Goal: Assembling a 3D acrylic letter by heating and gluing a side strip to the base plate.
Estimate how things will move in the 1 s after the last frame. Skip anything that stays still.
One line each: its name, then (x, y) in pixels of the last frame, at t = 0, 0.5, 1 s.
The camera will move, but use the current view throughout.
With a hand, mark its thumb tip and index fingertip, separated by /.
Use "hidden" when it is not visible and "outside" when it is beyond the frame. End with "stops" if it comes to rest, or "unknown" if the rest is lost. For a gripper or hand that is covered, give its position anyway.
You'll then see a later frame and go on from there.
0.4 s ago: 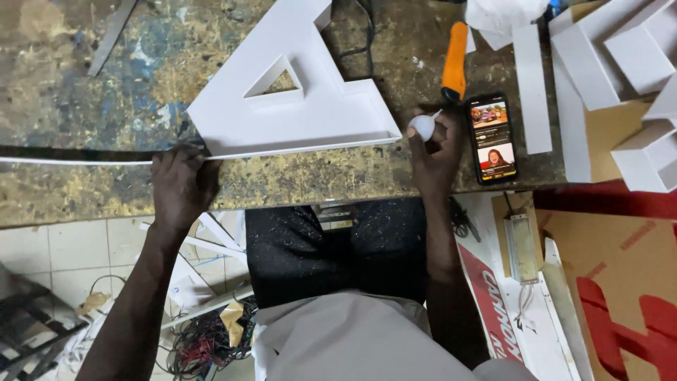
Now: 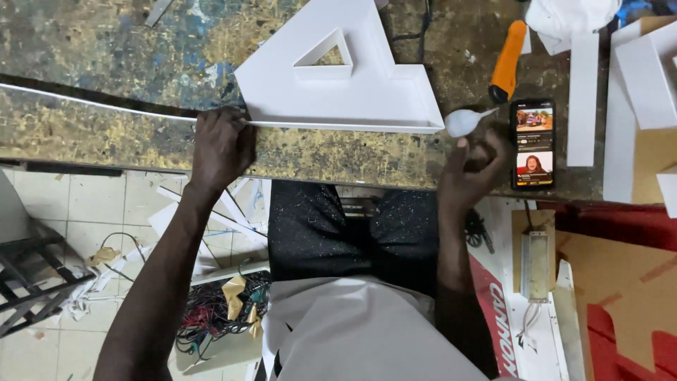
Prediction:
right hand: (465, 139)/(495, 132) (335, 131)/(331, 130) (331, 134)/(329, 133)

